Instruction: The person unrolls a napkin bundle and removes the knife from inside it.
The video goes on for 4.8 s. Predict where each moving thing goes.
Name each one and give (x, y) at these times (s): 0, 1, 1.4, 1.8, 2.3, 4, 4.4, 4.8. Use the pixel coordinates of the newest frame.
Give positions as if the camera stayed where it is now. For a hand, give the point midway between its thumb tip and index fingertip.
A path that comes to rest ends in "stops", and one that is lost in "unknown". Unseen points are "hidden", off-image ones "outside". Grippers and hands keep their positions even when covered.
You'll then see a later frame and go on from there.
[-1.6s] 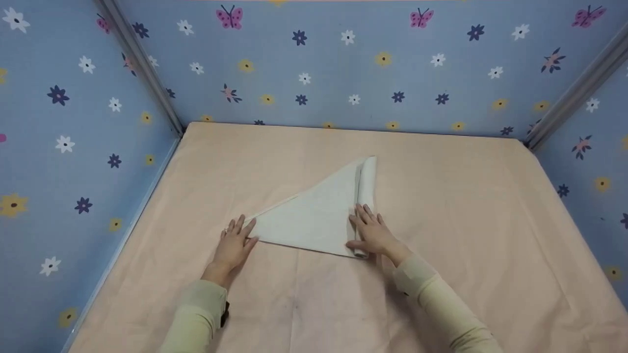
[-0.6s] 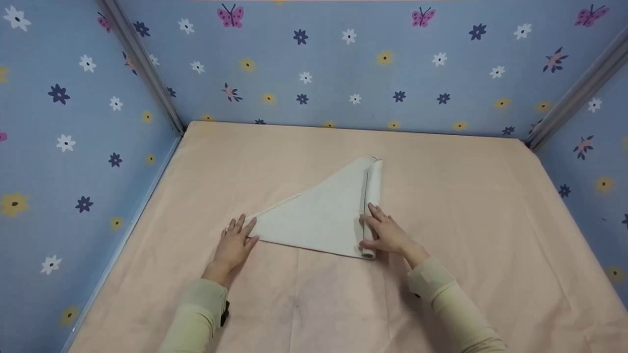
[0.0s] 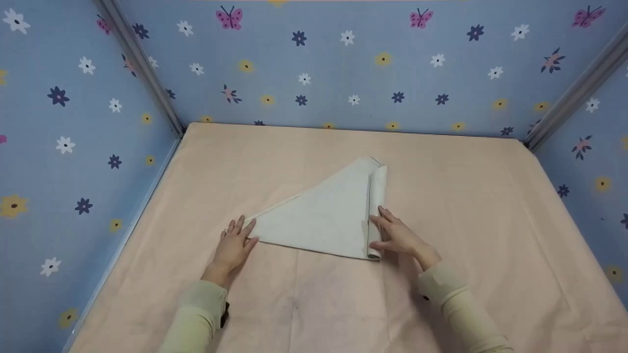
right hand: (363, 226) (367, 226) (360, 222) (351, 223) (350, 226) (367, 230) (371, 232) (374, 232)

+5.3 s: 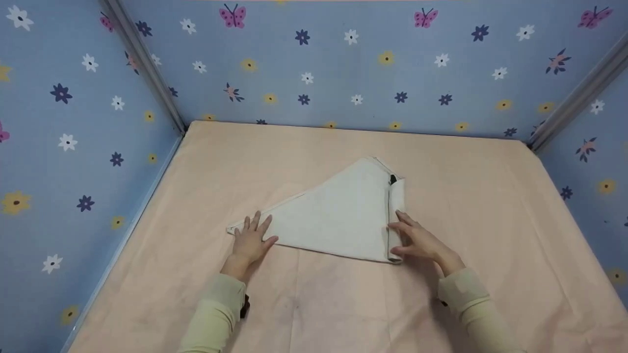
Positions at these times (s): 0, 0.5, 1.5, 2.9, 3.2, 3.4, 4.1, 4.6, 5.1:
dark table knife: (392, 179) (396, 181) (398, 183) (401, 184) (402, 185) (405, 186) (409, 189) stops
right hand: (383, 233) (387, 234) (380, 224) (385, 229) (388, 229) (391, 229) (401, 229) (406, 230) (394, 230)

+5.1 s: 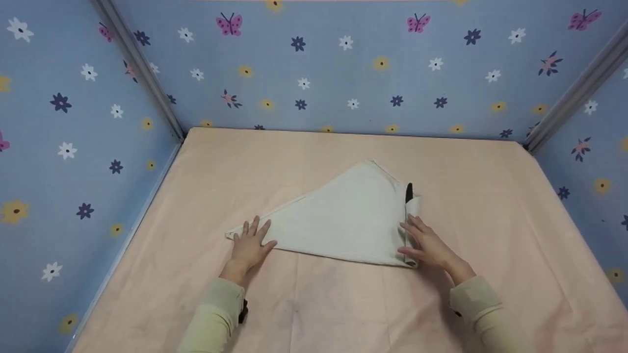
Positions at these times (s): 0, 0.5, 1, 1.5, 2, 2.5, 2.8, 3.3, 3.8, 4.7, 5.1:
dark table knife: (409, 194) (409, 194) (409, 195) (411, 196) (413, 197) (416, 197) (418, 198) (422, 201) stops
right hand: (392, 232) (386, 233) (390, 234) (395, 236) (400, 237) (403, 239) (404, 238) (411, 238) (414, 238) (406, 235) (406, 236)

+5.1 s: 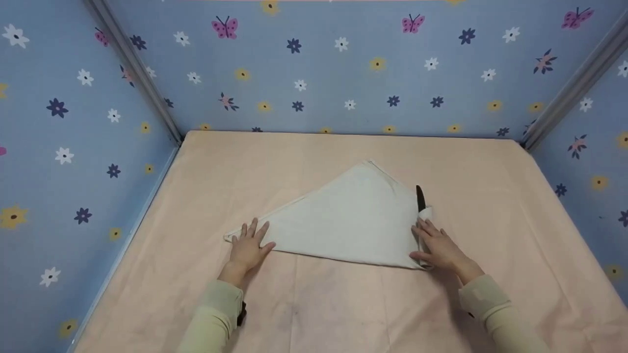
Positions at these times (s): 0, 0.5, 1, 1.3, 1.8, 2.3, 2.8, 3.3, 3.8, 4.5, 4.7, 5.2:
dark table knife: (421, 202) (422, 203) (423, 203) (424, 203) (428, 205) (431, 209) (431, 209) (431, 209) (431, 210) (437, 213) (439, 213) (443, 215)
right hand: (404, 236) (407, 238) (412, 239) (414, 239) (423, 238) (430, 240) (423, 235) (418, 236) (419, 237) (426, 239) (428, 239) (433, 238)

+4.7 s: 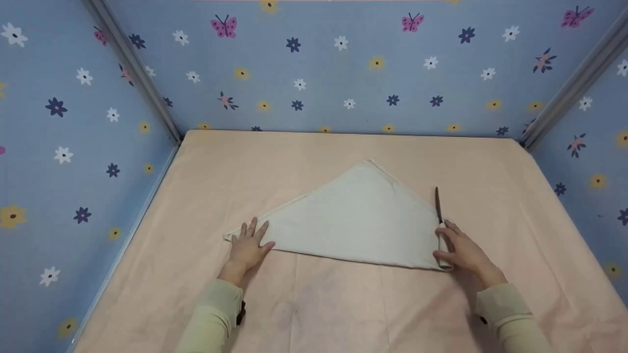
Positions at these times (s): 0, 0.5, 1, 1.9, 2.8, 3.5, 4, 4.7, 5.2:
dark table knife: (439, 212) (443, 214) (446, 214) (447, 215) (449, 216) (453, 218) (455, 219) (463, 222) (463, 224)
right hand: (428, 237) (433, 237) (440, 238) (438, 238) (437, 240) (443, 241) (447, 241) (457, 242) (452, 240)

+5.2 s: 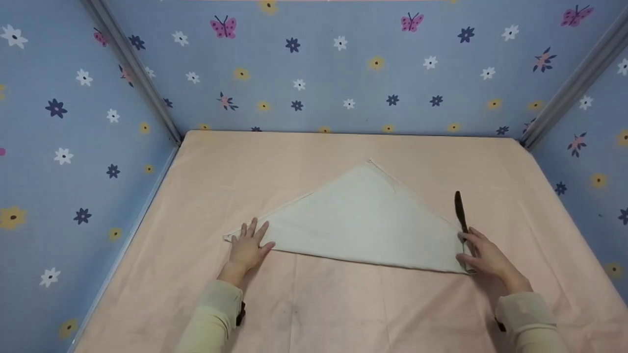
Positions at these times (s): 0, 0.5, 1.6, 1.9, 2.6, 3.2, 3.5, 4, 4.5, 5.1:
dark table knife: (463, 224) (464, 224) (473, 230) (473, 230) (474, 229) (475, 230) (477, 229) (484, 231) stops
right hand: (452, 240) (452, 242) (469, 243) (470, 243) (464, 245) (467, 244) (470, 243) (480, 243) (485, 245) (478, 247)

